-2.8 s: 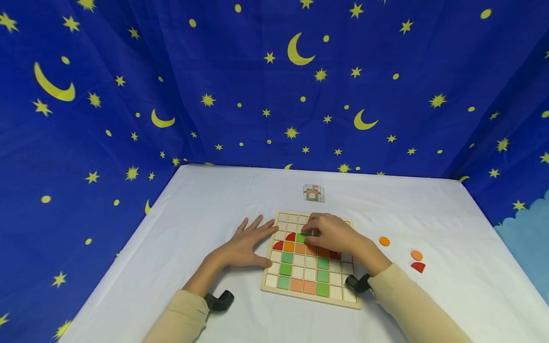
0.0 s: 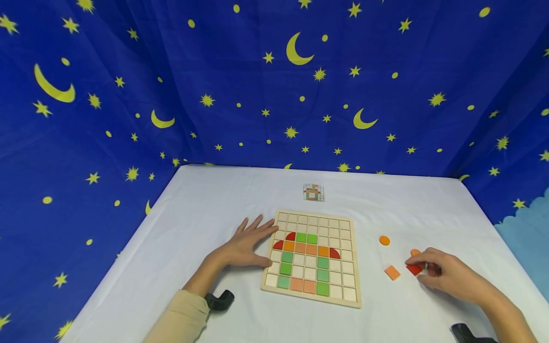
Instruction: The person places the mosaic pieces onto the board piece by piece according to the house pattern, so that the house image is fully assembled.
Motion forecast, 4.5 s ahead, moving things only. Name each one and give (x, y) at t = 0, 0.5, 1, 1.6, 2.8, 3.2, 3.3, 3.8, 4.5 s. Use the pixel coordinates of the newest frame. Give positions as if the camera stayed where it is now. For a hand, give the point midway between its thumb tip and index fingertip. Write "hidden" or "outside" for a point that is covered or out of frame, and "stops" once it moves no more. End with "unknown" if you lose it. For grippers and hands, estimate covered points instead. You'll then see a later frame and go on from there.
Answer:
red quarter-circle tile: (414, 269) (401, 264) (387, 256) (367, 249) (334, 234) (327, 236) (325, 237) (323, 240) (323, 241)
salmon-orange round tile: (415, 252) (403, 248) hidden hidden (401, 247) stops
right hand: (410, 272) (396, 267) (383, 259) (365, 251) (329, 238) (323, 239) (321, 239) (319, 240) (334, 238)

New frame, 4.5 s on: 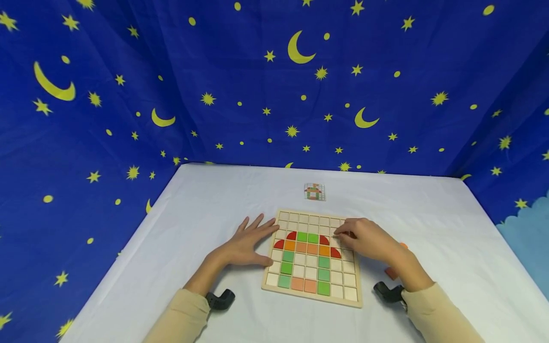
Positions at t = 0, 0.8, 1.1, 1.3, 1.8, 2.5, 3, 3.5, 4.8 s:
orange square tile: (391, 272) (391, 272) (393, 273) (393, 274) (390, 273) (364, 255) (350, 243) (336, 231) (314, 229)
right hand: (335, 237) (378, 263) (386, 275) (388, 276) (385, 274) (361, 257) (347, 242) (334, 231) (311, 230)

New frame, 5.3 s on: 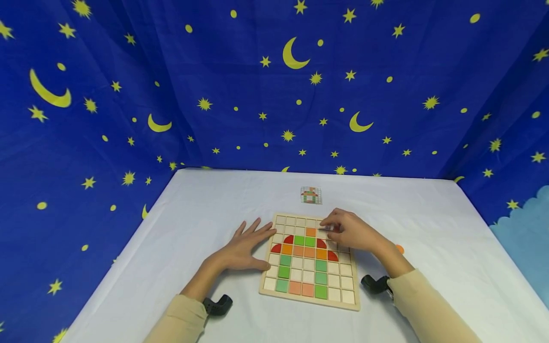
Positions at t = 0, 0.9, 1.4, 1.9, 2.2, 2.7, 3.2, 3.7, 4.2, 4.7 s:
orange round tile: (382, 242) (382, 242) (382, 243) (376, 239) (364, 235) (343, 226) (326, 222) (312, 222) stops
right hand: (322, 231) (365, 242) (380, 244) (374, 240) (361, 236) (339, 227) (322, 223) (310, 223) (314, 224) (343, 232)

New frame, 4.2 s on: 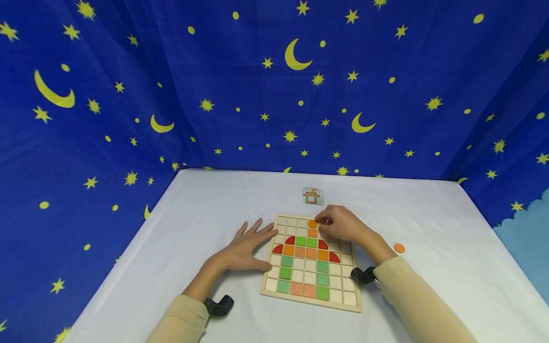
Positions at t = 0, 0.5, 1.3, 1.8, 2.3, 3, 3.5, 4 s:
salmon-orange round tile: (399, 249) (402, 249) (406, 250) (406, 252) (388, 244) (357, 226) (340, 223) hidden
right hand: (315, 225) (345, 233) (395, 250) (403, 252) (383, 245) (354, 228) (337, 224) unknown

